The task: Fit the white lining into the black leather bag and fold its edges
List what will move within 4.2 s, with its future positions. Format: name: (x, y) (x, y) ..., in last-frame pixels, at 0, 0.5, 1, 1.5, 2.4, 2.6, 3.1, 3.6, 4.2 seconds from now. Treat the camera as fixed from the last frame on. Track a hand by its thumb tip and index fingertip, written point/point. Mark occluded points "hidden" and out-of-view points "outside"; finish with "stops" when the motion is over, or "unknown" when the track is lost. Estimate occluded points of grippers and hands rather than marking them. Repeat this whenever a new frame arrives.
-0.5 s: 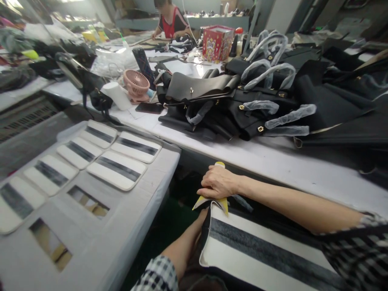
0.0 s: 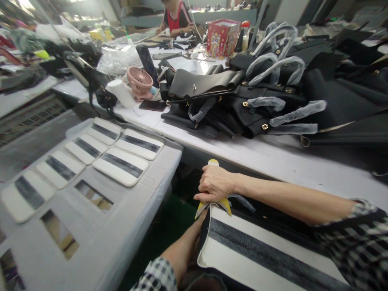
yellow forked scraper tool: (213, 194) (214, 194) (215, 194) (217, 196) (231, 213) (233, 214) (233, 195) (220, 197) (221, 199)
black leather bag with white striped lining: (264, 255) (271, 257) (273, 258) (272, 257) (272, 268) (272, 270) (271, 266) (271, 266) (275, 271)
right hand: (196, 199)/(209, 193) (196, 199)/(208, 195) (197, 198)/(209, 195) (200, 199)/(212, 196) (212, 199)/(228, 208) (213, 199)/(227, 208) (231, 174)/(220, 193) (215, 205)/(211, 200) (219, 207)/(212, 202)

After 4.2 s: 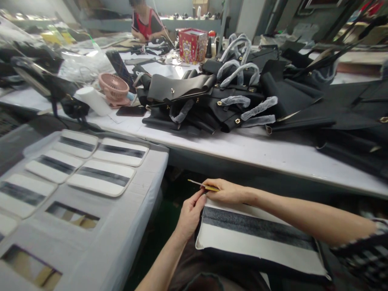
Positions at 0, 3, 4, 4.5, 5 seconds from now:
yellow forked scraper tool: (209, 188) (198, 256) (205, 254) (211, 252) (210, 260)
black leather bag with white striped lining: (258, 233) hidden (265, 221) (272, 222) (277, 226)
right hand: (209, 194)/(202, 192) (194, 239)/(183, 242) (198, 235)/(187, 244) (203, 233)/(192, 254) (205, 249)/(189, 272)

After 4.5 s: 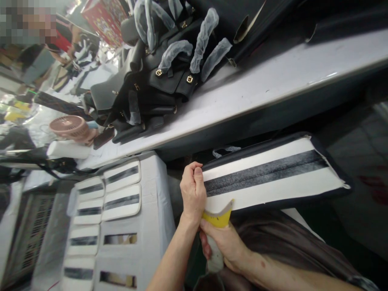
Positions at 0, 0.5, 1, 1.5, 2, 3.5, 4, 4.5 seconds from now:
yellow forked scraper tool: (216, 229) (218, 236) (236, 239) (235, 236) (267, 70) (269, 75) stops
black leather bag with white striped lining: (267, 172) (273, 174) (260, 188) (258, 188) (258, 185) (246, 187) (244, 180) (243, 180)
left hand: (196, 169)/(202, 167) (211, 169)/(203, 164) (178, 195)/(180, 180) (203, 218)/(191, 198) (204, 216)/(190, 197) (192, 170)/(196, 166) unknown
right hand: (200, 218)/(202, 237) (207, 231)/(205, 252) (223, 235)/(220, 238) (222, 235)/(222, 238) (265, 86)/(271, 73) (309, 135)/(292, 134) (299, 135)/(284, 136) (292, 141)/(279, 138)

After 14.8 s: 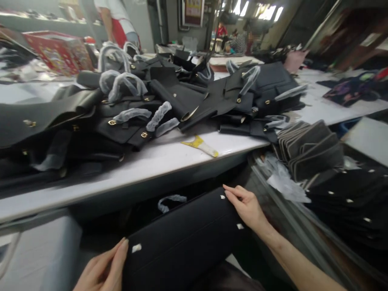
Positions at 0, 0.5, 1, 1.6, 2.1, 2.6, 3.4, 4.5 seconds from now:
black base panel with metal studs: (184, 241) (180, 239) (182, 248) (190, 244) (180, 247) (179, 255) (192, 251) (197, 237)
right hand: (226, 191)/(222, 186) (231, 197)/(226, 191) (239, 212)/(233, 206) (234, 216)/(233, 207) (240, 219)/(234, 202) (226, 234)/(225, 203) outside/(146, 252) outside/(139, 254)

